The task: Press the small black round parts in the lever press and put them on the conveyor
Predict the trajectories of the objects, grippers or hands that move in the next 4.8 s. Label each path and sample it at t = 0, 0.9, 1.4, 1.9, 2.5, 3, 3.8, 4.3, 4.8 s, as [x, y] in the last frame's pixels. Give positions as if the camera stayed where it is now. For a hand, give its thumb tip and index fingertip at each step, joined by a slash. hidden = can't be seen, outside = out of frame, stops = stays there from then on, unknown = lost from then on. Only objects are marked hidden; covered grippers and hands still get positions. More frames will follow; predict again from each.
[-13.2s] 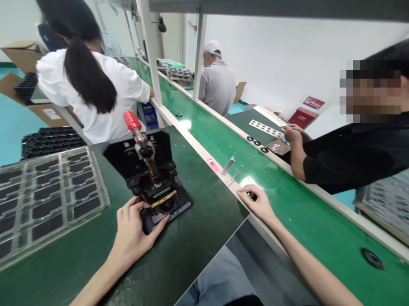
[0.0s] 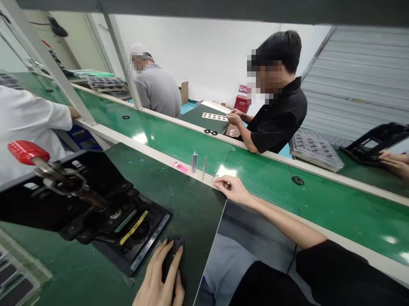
small black round part: [171, 255] [176, 256] [175, 259] [184, 256] [185, 252] [185, 251] [184, 248] [183, 249] [182, 251]
thin pale stick: [215, 181] [216, 181] [213, 181] [152, 207] [145, 217] [144, 221] [183, 222] [182, 232] [179, 243]
left hand: [174, 277]/[184, 246] [181, 263]/[172, 240] [179, 263]/[175, 239] [183, 281]/[194, 251] [183, 285]/[194, 256] [186, 283]/[193, 257] [193, 285]/[195, 259] stops
right hand: [216, 184]/[214, 184] [214, 179]/[217, 184] [212, 183]/[216, 185] [141, 216]/[151, 216] [140, 220]/[149, 221] [138, 225]/[147, 226] [177, 232]/[185, 234] [177, 239]/[186, 242] [178, 246]/[185, 251]

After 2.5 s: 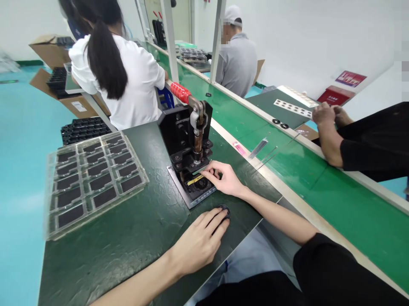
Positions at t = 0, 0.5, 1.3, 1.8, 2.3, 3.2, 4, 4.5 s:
thin pale stick: [203, 171] [202, 174] [232, 191] [226, 198] [222, 204] [231, 184] [226, 203] [220, 204]
left hand: [216, 234]/[229, 221] [219, 235]/[229, 222] [224, 240]/[230, 224] stops
right hand: [201, 171]/[204, 176] [199, 175]/[202, 179] [226, 195]/[229, 201] [222, 201]/[226, 207] [221, 206]/[225, 213] [233, 193]/[227, 186] [228, 200]/[231, 207] [221, 205]/[223, 214]

